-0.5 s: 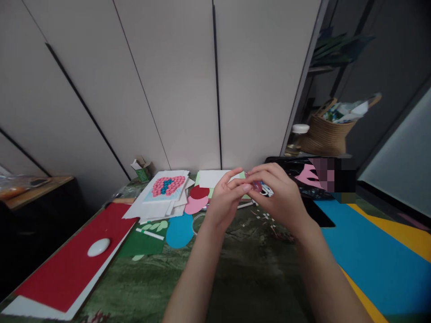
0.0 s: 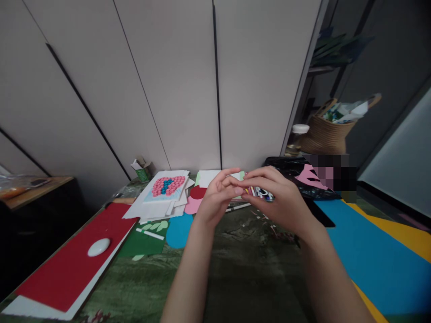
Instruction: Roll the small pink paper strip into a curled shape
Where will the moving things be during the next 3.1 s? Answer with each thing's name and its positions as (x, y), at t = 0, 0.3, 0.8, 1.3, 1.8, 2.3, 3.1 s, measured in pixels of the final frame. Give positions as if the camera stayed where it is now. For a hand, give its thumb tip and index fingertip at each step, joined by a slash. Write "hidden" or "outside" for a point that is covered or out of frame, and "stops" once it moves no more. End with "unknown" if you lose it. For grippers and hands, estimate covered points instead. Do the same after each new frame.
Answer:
small pink paper strip: (242, 186) (244, 185) (242, 192) (250, 186) (234, 179) (238, 181) (243, 183)
left hand: (243, 191)/(239, 170) (245, 189)/(238, 171) (248, 198)/(243, 177) (255, 187)/(246, 171) (233, 179)/(225, 166) (239, 182)/(229, 168) (247, 187)/(238, 176)
right hand: (246, 193)/(238, 186) (249, 188)/(243, 182) (247, 196)/(236, 193) (254, 186)/(247, 184) (267, 178)/(263, 173) (277, 174)/(273, 170) (251, 184)/(242, 180)

